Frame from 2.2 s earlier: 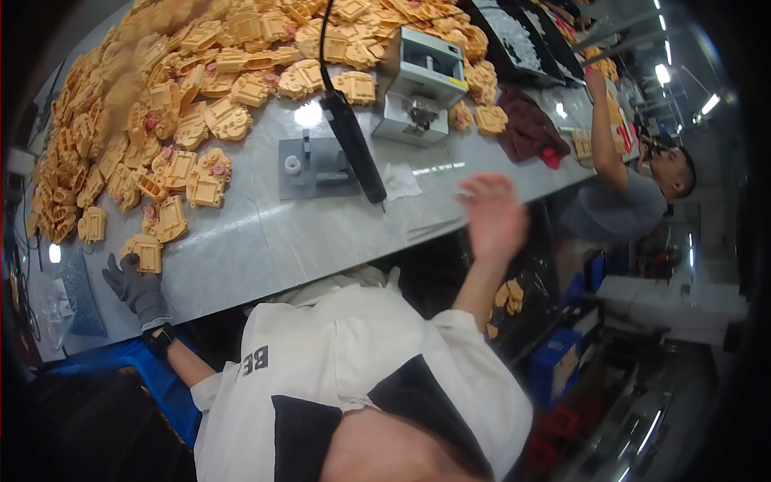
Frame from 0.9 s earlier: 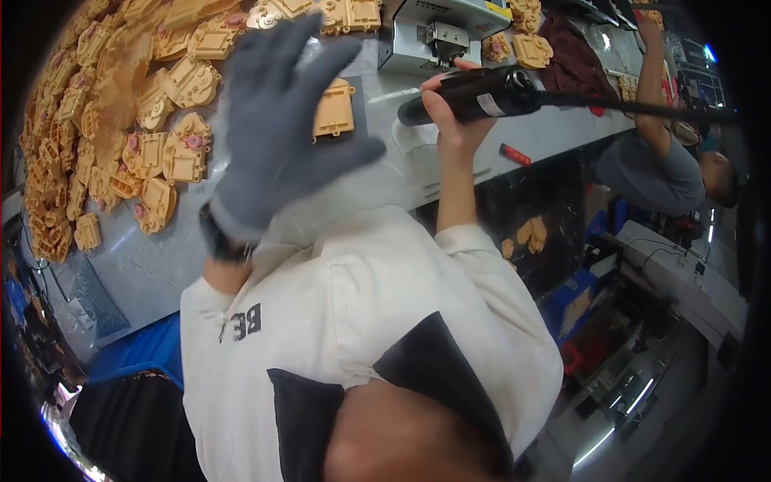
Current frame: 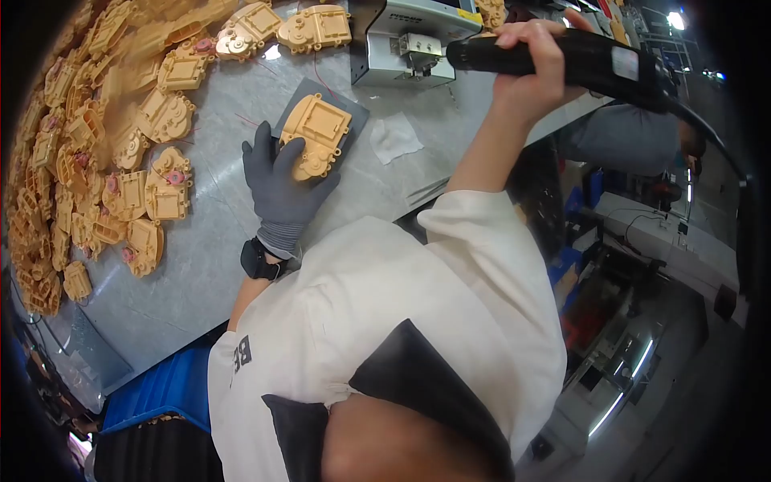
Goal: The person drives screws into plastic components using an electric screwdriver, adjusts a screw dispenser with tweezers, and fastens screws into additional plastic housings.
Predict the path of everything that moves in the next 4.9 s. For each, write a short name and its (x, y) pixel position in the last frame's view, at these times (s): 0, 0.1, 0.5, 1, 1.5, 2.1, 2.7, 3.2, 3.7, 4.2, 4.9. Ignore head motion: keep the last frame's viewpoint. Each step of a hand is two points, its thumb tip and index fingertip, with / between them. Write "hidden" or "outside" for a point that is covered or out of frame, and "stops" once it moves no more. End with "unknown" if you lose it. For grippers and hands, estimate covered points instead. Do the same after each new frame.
black electric screwdriver: (554, 60) (526, 44) (534, 110) (524, 149) (529, 170) (466, 150) (465, 145) (466, 141) (456, 142) (464, 159) (454, 146)
left hand: (327, 173)/(299, 137) (329, 170)/(300, 135) (325, 171)/(299, 129) (314, 169)/(289, 130) (314, 171)/(290, 130) (315, 192)/(307, 174) (324, 194)/(314, 183) (319, 193)/(314, 179) (319, 197)/(313, 188) (333, 206)/(330, 194) (330, 187)/(324, 174)
right hand: (540, 29)/(569, 16) (495, 11)/outside (511, 73)/(548, 58) (503, 130)/(524, 115) (520, 149)/(542, 116) (493, 141)/(520, 45) (489, 134)/(507, 44) (494, 128)/(510, 45) (484, 129)/(494, 40) (508, 155)/(505, 70) (465, 136)/(478, 45)

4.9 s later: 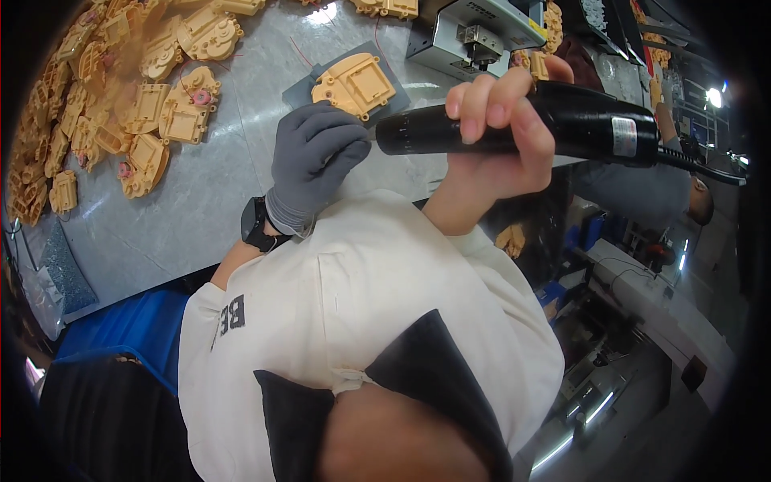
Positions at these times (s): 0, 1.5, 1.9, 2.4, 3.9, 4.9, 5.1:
black electric screwdriver: (518, 125) (495, 81) (504, 98) (512, 115) (488, 63) (519, 180) (598, 453)
tan plastic housing: (353, 86) (352, 91) (356, 88) (359, 85) (356, 90) (326, 78) (345, 72)
left hand: (362, 147)/(361, 131) (352, 129)/(342, 87) (365, 131)/(349, 87) (368, 126)/(353, 115) (360, 127)/(330, 69) (335, 117)/(306, 73) (354, 114)/(326, 62)
right hand: (528, 120)/(559, 46) (432, 60)/(480, 26) (462, 74)/(505, 36) (485, 94)/(531, 46) (408, 57)/(448, 25) (437, 178)/(494, 149) (556, 467)/(608, 459)

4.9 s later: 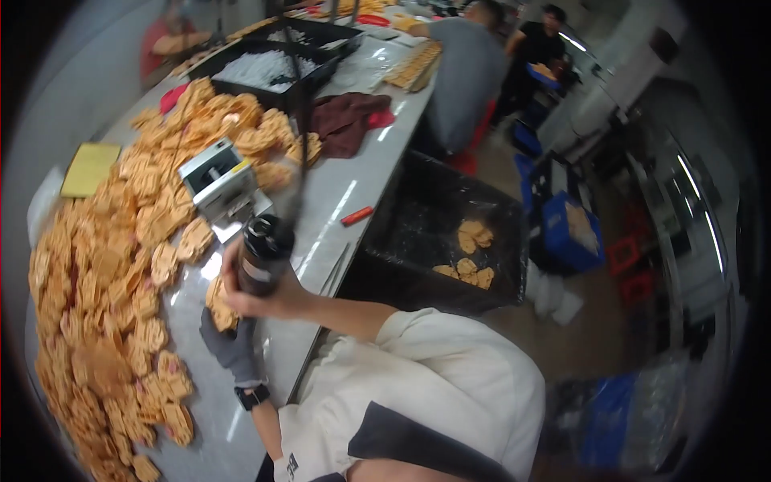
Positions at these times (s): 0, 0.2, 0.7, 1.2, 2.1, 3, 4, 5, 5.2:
black electric screwdriver: (263, 255) (525, 286) (194, 448) (249, 295) (242, 158) (209, 264) (263, 177) (282, 143) (277, 159)
tan plastic housing: (220, 301) (221, 290) (228, 299) (231, 297) (234, 289) (231, 288) (230, 295) stops
left hand: (244, 316)/(208, 308) (243, 305)/(207, 295) (246, 313)/(213, 305) (247, 315)/(211, 304) (247, 315)/(214, 301) stops
right hand: (224, 303)/(225, 267) (396, 381)/(427, 298) (226, 251)/(211, 123) (238, 133)/(245, 70) (223, 173)/(230, 158) (199, 291)/(188, 266) (240, 181)/(243, 157) (256, 143)/(274, 111) (249, 159)/(263, 126)

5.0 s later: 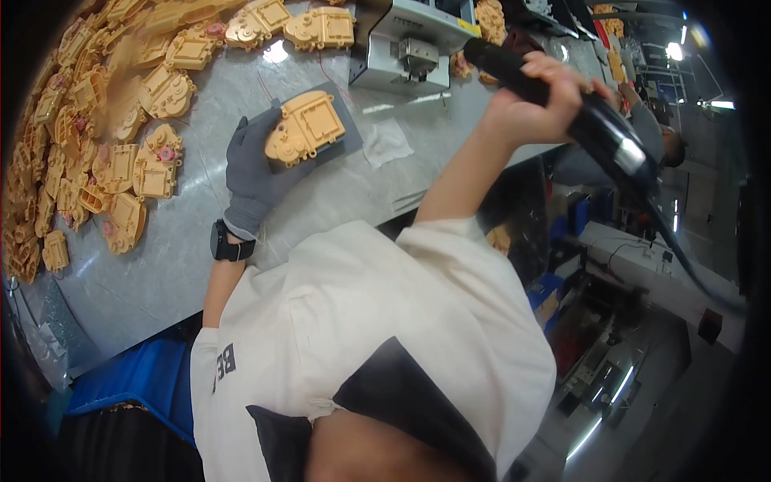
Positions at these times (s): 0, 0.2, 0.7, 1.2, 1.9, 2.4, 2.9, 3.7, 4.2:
black electric screwdriver: (564, 101) (544, 102) (557, 114) (571, 132) (533, 109) (489, 36) (356, 42) (322, 39) (546, 152)
tan plastic housing: (305, 127) (305, 127) (302, 127) (305, 129) (299, 128) (305, 127) (306, 135) (306, 133) (165, 106)
left hand: (307, 160)/(279, 112) (308, 160)/(279, 111) (307, 160)/(277, 110) (306, 162)/(277, 116) (304, 160)/(272, 116) (307, 160)/(278, 113) (313, 162)/(273, 107) (312, 158)/(274, 105) (148, 148)/(137, 104)
right hand: (548, 68)/(588, 72) (524, 65)/(564, 63) (542, 75)/(580, 80) (547, 78)/(588, 98) (521, 74)/(550, 81) (464, 11)/(483, 4) (289, 42)/(311, 22) (263, 63)/(277, 55) (582, 157)/(596, 117)

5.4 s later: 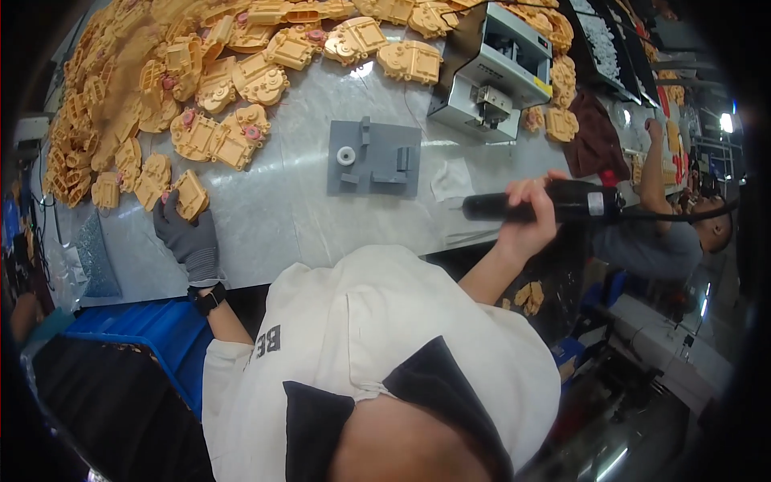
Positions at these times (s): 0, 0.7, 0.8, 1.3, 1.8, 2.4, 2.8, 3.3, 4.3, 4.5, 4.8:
black electric screwdriver: (542, 202) (534, 208) (536, 210) (532, 203) (590, 163) (551, 155) (506, 175) (490, 161) (494, 207) (471, 188) (452, 173)
tan plastic housing: (189, 195) (371, 154) (379, 150) (382, 162) (399, 160) (387, 157) stops
left hand: (199, 208)/(173, 188) (358, 170)/(355, 144) (367, 154)/(357, 131) (369, 151)/(367, 131) (407, 176)/(409, 132) (378, 188)/(365, 143) stops
right hand: (537, 192)/(552, 168) (530, 197)/(542, 171) (530, 198)/(543, 172) (524, 190)/(536, 165) (576, 130)/(602, 121) (516, 128)/(546, 110) (452, 145)/(492, 125) (430, 139)/(463, 128) (461, 180)/(499, 140) (413, 170)/(447, 131) (401, 157)/(434, 123)

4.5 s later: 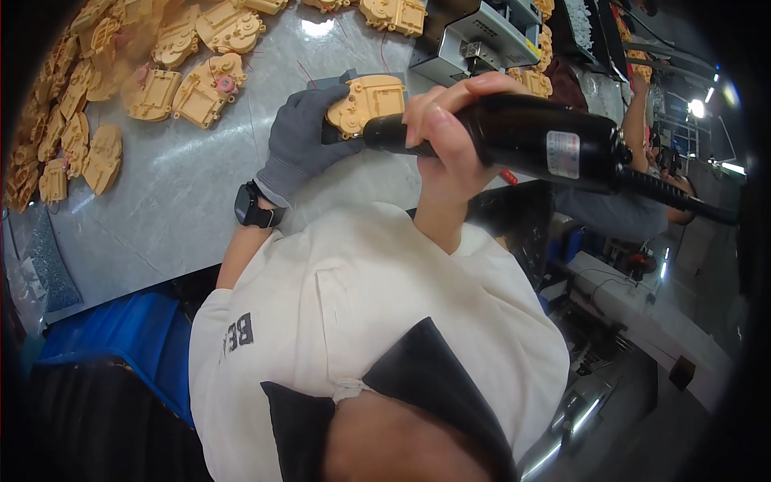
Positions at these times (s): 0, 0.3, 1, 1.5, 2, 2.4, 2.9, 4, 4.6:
black electric screwdriver: (494, 136) (472, 119) (452, 116) (461, 126) (457, 126) (466, 129) (462, 127) (450, 117) (446, 107)
right hand: (429, 114)/(470, 76) (413, 101)/(453, 67) (384, 102)/(425, 66) (408, 103)/(452, 70) (411, 106)/(454, 71) (419, 107)/(465, 75) (418, 107)/(462, 75) (392, 105)/(427, 73) (384, 99)/(417, 70)

